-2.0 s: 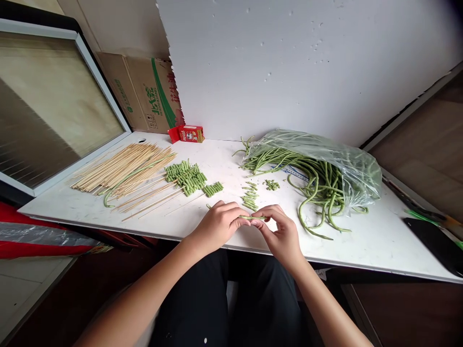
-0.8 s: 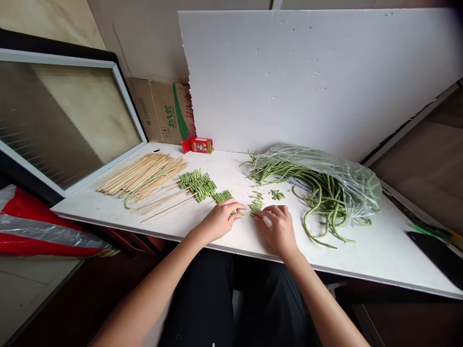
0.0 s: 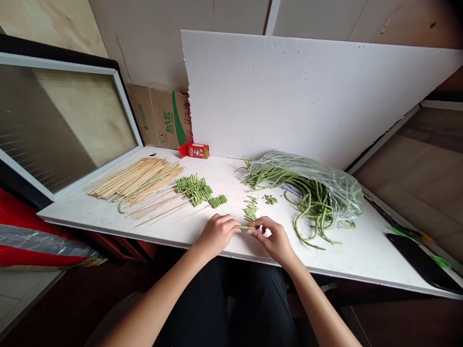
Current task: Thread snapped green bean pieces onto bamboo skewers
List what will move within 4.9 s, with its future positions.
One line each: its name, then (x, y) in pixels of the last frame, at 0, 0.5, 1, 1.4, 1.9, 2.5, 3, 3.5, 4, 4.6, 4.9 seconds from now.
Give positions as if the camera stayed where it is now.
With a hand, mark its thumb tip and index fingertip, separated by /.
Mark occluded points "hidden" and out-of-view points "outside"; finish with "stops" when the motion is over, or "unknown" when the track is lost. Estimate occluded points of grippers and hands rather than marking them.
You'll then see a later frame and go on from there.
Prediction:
green bean piece: (248, 227) (248, 233) (246, 238) (249, 229) (248, 233) (253, 232) (249, 222) (252, 218) (248, 222) stops
green bean piece: hidden hidden hidden hidden hidden hidden (231, 225) (233, 224) (237, 228) (243, 229) (244, 234)
green bean piece: hidden hidden hidden hidden hidden hidden hidden hidden (230, 229) (234, 228) (237, 235)
left hand: (238, 228)/(241, 227) (236, 228)/(240, 233) (236, 233)/(238, 243) (240, 228)/(242, 227) (239, 230)/(240, 233) (238, 229)/(240, 235) (238, 225)/(238, 226) (239, 227)/(240, 224) (241, 230)/(240, 225) (240, 228)/(240, 228) (236, 231)/(240, 238)
right hand: (248, 229)/(248, 226) (244, 231)/(243, 232) (247, 235)/(241, 240) (247, 228)/(244, 225) (245, 230)/(243, 233) (247, 230)/(246, 230) (250, 221)/(246, 217) (250, 216)/(247, 214) (243, 226)/(243, 229) (244, 228)/(242, 229) (248, 230)/(242, 235)

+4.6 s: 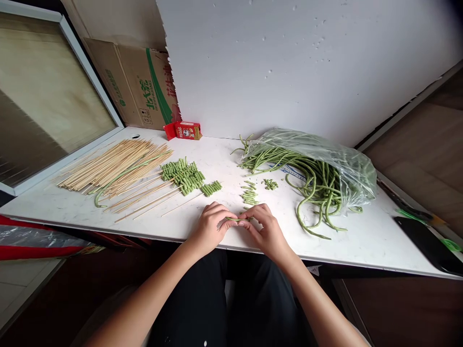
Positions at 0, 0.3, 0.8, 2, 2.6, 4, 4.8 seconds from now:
bamboo skewer loaded with bean pieces: (204, 192) (204, 192) (204, 192) (204, 192) (204, 192) (214, 197) (241, 203)
green bean piece: (240, 221) (241, 226) (242, 231) (240, 219) (245, 214) (271, 197) (279, 196)
green bean piece: (229, 220) (233, 227) (236, 234) (233, 213) (236, 215) (251, 215) (251, 215)
left hand: (236, 220)/(237, 220) (232, 223)/(237, 230) (235, 229)/(237, 240) (237, 213)/(236, 211) (239, 218)/(239, 213) (193, 201)/(193, 204) (215, 209)/(216, 211)
right hand: (241, 221)/(239, 221) (246, 222)/(238, 228) (244, 227)/(240, 237) (240, 225)/(240, 219) (245, 219)/(242, 213) (272, 203)/(275, 199) (282, 197)/(276, 195)

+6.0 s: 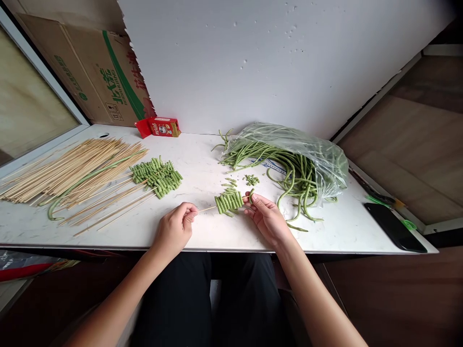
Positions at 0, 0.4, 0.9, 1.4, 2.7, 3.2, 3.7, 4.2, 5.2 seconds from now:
green bean piece: (231, 209) (231, 209) (231, 209) (231, 209) (231, 209) (231, 209) (231, 209) (230, 209) (254, 196)
green bean piece: (250, 195) (250, 195) (250, 194) (251, 195) (245, 198) (244, 200) (235, 188) (236, 187) (243, 199)
right hand: (253, 196)/(248, 197) (253, 196)/(247, 196) (253, 195)/(247, 195) (253, 195)/(247, 195) (247, 199)/(244, 203) (250, 196)/(243, 202) (242, 206)/(239, 204) (235, 211)/(233, 209) (259, 196)/(254, 194)

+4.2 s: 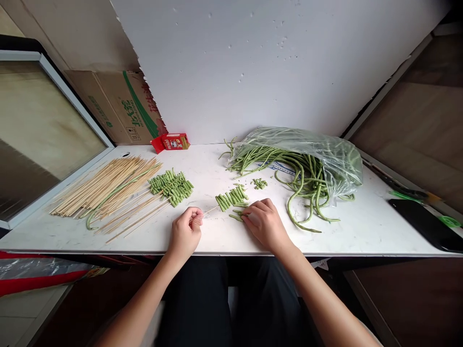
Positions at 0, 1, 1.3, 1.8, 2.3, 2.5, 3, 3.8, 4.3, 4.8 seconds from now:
bamboo skewer loaded with bean pieces: (224, 202) (231, 209) stops
green bean piece: (239, 213) (263, 200) (260, 199) (261, 202) (259, 201) (258, 203) stops
green bean piece: (243, 192) (251, 203) stops
right hand: (244, 215)/(242, 213) (265, 199)/(261, 197) (262, 202)/(261, 196) (262, 203)/(261, 199) (260, 204)/(260, 198) (259, 204)/(259, 198) (257, 204)/(257, 200) (258, 201)/(257, 201) (256, 202)/(256, 202) (256, 202)/(256, 205)

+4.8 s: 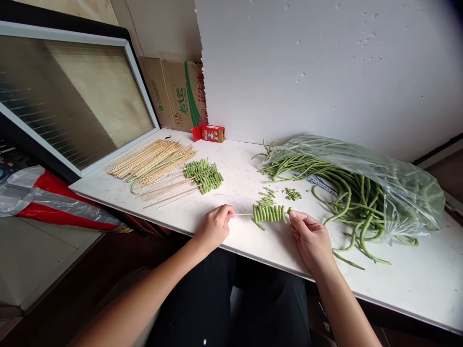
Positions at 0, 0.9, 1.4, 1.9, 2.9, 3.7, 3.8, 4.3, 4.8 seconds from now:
bamboo skewer loaded with bean pieces: (260, 213) (260, 214) (259, 214) (259, 214) (193, 166) stops
left hand: (224, 216)/(233, 217) (220, 220)/(232, 218) (221, 218)/(231, 218) (221, 219)/(232, 218) (169, 173)/(174, 173) (168, 168)/(174, 169) (169, 169)/(174, 169) (169, 171)/(175, 172) (175, 173)/(176, 171)
right hand: (291, 213)/(288, 215) (289, 214)/(287, 215) (288, 214)/(286, 216) (287, 214)/(285, 217) (292, 210)/(284, 212) (288, 211)/(281, 215) stops

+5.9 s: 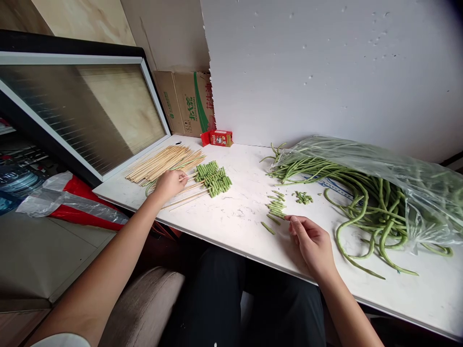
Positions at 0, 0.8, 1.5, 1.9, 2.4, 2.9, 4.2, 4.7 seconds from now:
bare bamboo skewer: hidden hidden hidden hidden (151, 159) (159, 152) (265, 209) (253, 218)
green bean piece: (268, 227) (268, 227) (268, 227) (268, 227) (268, 227) (268, 227) (310, 210) (316, 213)
left hand: (189, 180)/(187, 179) (189, 180)/(187, 176) (162, 174)/(157, 168) (157, 177)/(152, 175) (155, 176)/(152, 178) (155, 162)/(154, 163) (244, 228)/(246, 229) (226, 221)/(236, 219)
right hand: (292, 218)/(286, 222) (291, 218)/(285, 222) (292, 218)/(284, 221) (292, 218)/(284, 221) (293, 218)/(284, 220) (280, 224)/(279, 225) (312, 215)/(307, 210) (319, 215)/(310, 212)

